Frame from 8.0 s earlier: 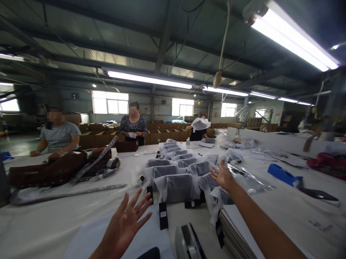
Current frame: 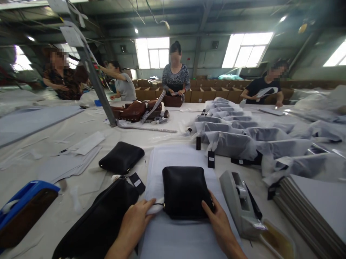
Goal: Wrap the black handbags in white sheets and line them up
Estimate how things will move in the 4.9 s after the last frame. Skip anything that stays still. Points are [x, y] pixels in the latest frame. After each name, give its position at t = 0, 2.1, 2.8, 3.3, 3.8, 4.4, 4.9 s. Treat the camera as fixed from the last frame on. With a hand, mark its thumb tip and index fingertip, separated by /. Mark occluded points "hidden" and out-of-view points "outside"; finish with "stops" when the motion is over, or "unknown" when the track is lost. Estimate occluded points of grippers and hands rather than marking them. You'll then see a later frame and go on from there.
white wrapping sheet: [184, 205] [184, 205] [184, 205] [173, 160] [187, 185] [190, 196] [189, 216]
left hand: [149, 213]/[156, 200] [176, 209]/[180, 192] unknown
right hand: [204, 201]/[208, 189] [195, 164]/[196, 167] [185, 153]/[184, 152] [187, 154]/[185, 155] [197, 188]/[188, 178] [201, 202]/[189, 194] outside

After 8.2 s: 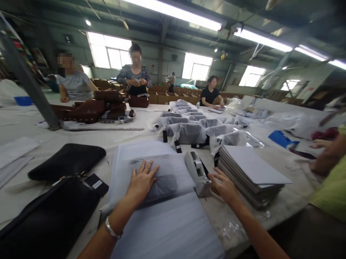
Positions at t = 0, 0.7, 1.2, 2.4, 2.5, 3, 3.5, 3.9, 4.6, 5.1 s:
piece of clear tape: hidden [208, 185] [212, 191] [163, 156] [163, 158] [163, 158] [163, 158] [163, 158] [163, 158] hidden
piece of clear tape: hidden hidden hidden hidden hidden hidden hidden [207, 187] [163, 167] [142, 163]
left hand: [153, 176]/[158, 167] [153, 176]/[157, 167] [153, 176]/[157, 166] [152, 178]/[157, 166] [152, 178]/[157, 166] [152, 177]/[156, 166] [152, 177]/[156, 166] [153, 177]/[156, 166] [140, 169]/[140, 157] [140, 170]/[137, 155]
right hand: [209, 175]/[208, 176] [216, 186]/[211, 185] [217, 193]/[216, 192] [163, 157]/[165, 152] [166, 151]/[169, 150] [207, 173]/[207, 176] [211, 178]/[210, 177] [210, 193]/[210, 192] [165, 169]/[164, 170] [142, 164]/[146, 160]

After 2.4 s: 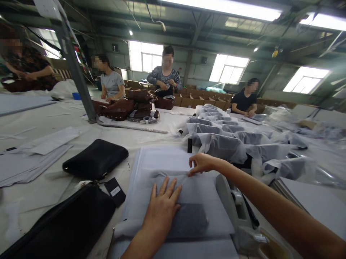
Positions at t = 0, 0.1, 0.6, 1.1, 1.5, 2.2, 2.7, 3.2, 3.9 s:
piece of clear tape: hidden hidden hidden hidden [259, 247] [195, 200] [165, 178] [170, 173] [170, 173]
left hand: [175, 202]/[181, 187] [175, 202]/[181, 186] [175, 201]/[181, 187] [176, 202]/[181, 187] [177, 203]/[181, 187] [162, 187]/[163, 171] [162, 188]/[160, 168] [162, 187]/[162, 169] [163, 186]/[163, 172]
right hand: [190, 175]/[192, 168] [194, 168]/[197, 166] [261, 224]/[257, 225] [279, 245]/[272, 238] outside/[263, 257] [199, 205]/[197, 204] [166, 181]/[170, 175] [180, 163]/[180, 159] [179, 171]/[180, 175]

